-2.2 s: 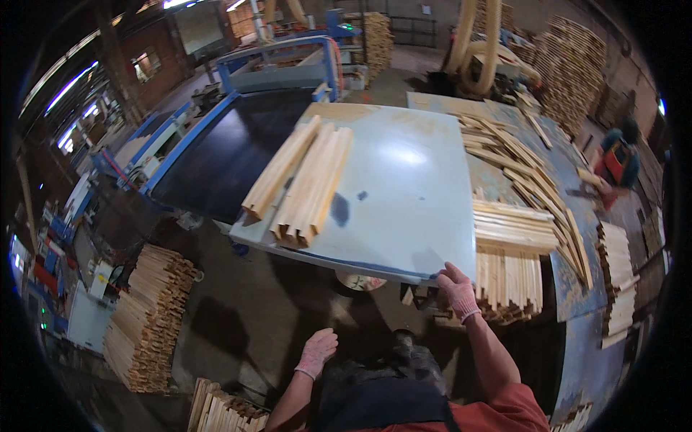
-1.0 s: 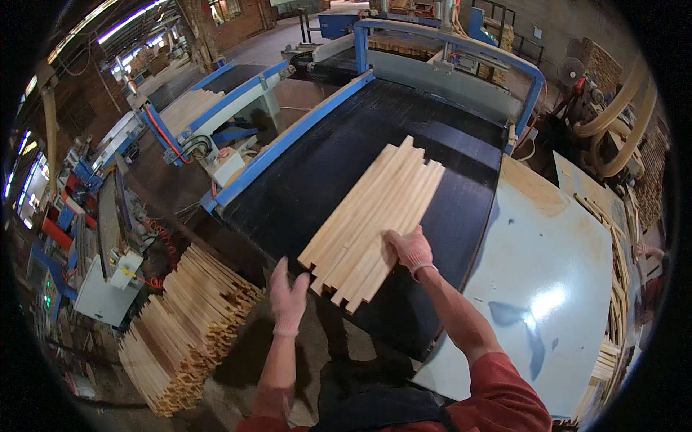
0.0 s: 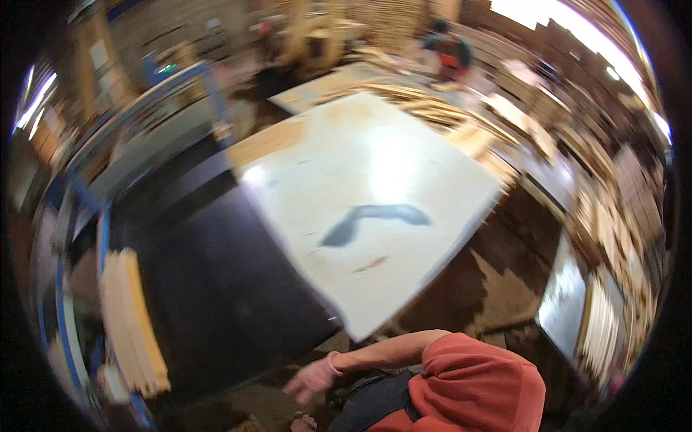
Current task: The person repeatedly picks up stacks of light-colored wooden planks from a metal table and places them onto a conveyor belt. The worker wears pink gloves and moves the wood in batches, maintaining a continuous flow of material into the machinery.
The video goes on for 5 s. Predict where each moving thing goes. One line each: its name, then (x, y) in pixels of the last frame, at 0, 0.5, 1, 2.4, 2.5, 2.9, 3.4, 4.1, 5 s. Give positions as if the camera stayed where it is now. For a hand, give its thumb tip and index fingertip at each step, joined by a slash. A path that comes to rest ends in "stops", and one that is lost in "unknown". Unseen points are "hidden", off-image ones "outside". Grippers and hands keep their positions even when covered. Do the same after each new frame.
single wooden plank: hidden (532, 124) (532, 124) (532, 124) (532, 124) (532, 124) (544, 134) (586, 196) (594, 213)
left hand: (306, 403)/(311, 404) (379, 331)/(375, 336) (429, 274)/(423, 282) (520, 196)/(515, 199) (526, 184)/(521, 187) (525, 141)/(517, 135) (532, 140)/(530, 141) (563, 168)/(562, 163) (511, 132)/(500, 130)
right hand: (300, 400)/(285, 390) (484, 305)/(481, 310) (489, 333)/(485, 342) (548, 206)/(544, 212) (547, 203)/(545, 209) (547, 184)/(544, 192) (549, 173)/(549, 180) (590, 207)/(592, 205) (587, 210)/(593, 206)

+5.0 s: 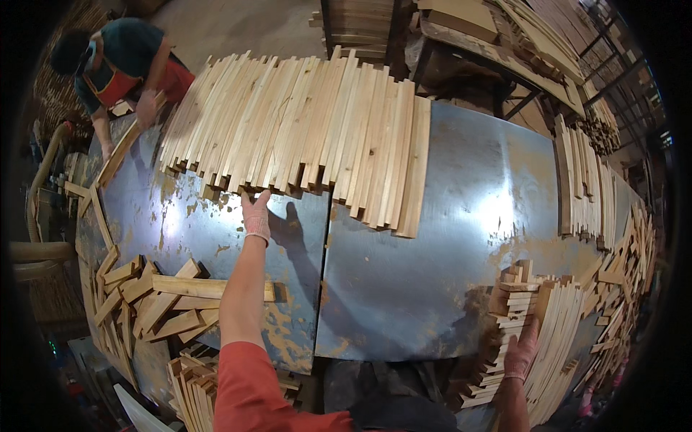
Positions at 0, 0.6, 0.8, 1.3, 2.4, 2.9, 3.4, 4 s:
wide batch of knotty wooden planks: (346, 140) (354, 137) (360, 140) (362, 152) (385, 259) (370, 297) (294, 407) outside
left hand: (267, 191)/(246, 190) (282, 200)/(268, 202) (292, 198)/(277, 195) (311, 170)/(288, 152) (323, 259)/(312, 246) (304, 320)/(299, 294) outside outside
right hand: (516, 338)/(537, 319) (424, 199)/(436, 192) (441, 182)/(449, 176) (432, 171)/(443, 161) (453, 270)/(450, 263) (454, 303)/(445, 291) (411, 373)/(394, 347) outside

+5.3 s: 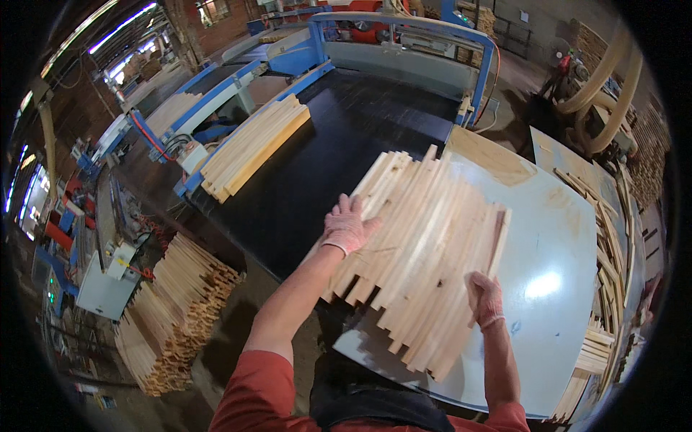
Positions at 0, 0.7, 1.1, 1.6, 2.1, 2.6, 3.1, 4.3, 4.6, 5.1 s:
wide batch of knotty wooden planks: (416, 257) (324, 187) (321, 185) (313, 173) stops
wide batch of pale wooden planks: hidden hidden hidden hidden hidden (160, 327) (160, 327) (160, 327) (152, 341) (155, 343)
left hand: (376, 221)/(355, 196) (286, 163)/(273, 147) (283, 153)/(274, 141) (302, 229)/(325, 223) (347, 345)/(346, 345) (287, 338)/(286, 338) (229, 347)/(231, 349) (178, 377)/(182, 377) (152, 364)/(154, 372) (152, 362)/(159, 364)
right hand: (476, 276)/(478, 272) (360, 195)/(372, 203) (334, 213)/(359, 210) (295, 306)/(303, 304) (337, 406)/(341, 406) (331, 417)/(333, 418) (311, 355)/(316, 354) (196, 318)/(201, 319) (173, 329)/(182, 324) (165, 331)/(172, 324)

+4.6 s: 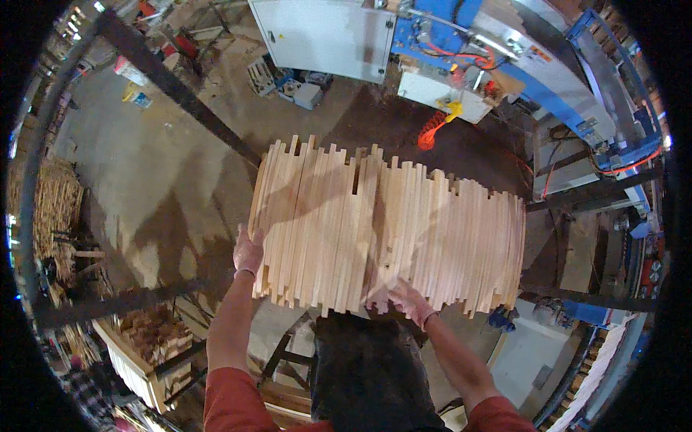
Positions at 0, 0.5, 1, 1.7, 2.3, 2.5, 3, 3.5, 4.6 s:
wide batch of pale wooden planks: (319, 227) (314, 221) (313, 221) (343, 222) (557, 351) (555, 408) hidden outside outside
left hand: (261, 232)/(244, 227) (258, 212)/(262, 214) (260, 232)/(259, 227) (338, 227)/(338, 221) (514, 402)/(520, 389) (535, 419)/(544, 407) outside outside outside
right hand: (390, 291)/(397, 280) (357, 237)/(372, 235) (355, 240)/(374, 242) (395, 240)/(401, 245) (544, 402)/(541, 393) outside outside outside outside

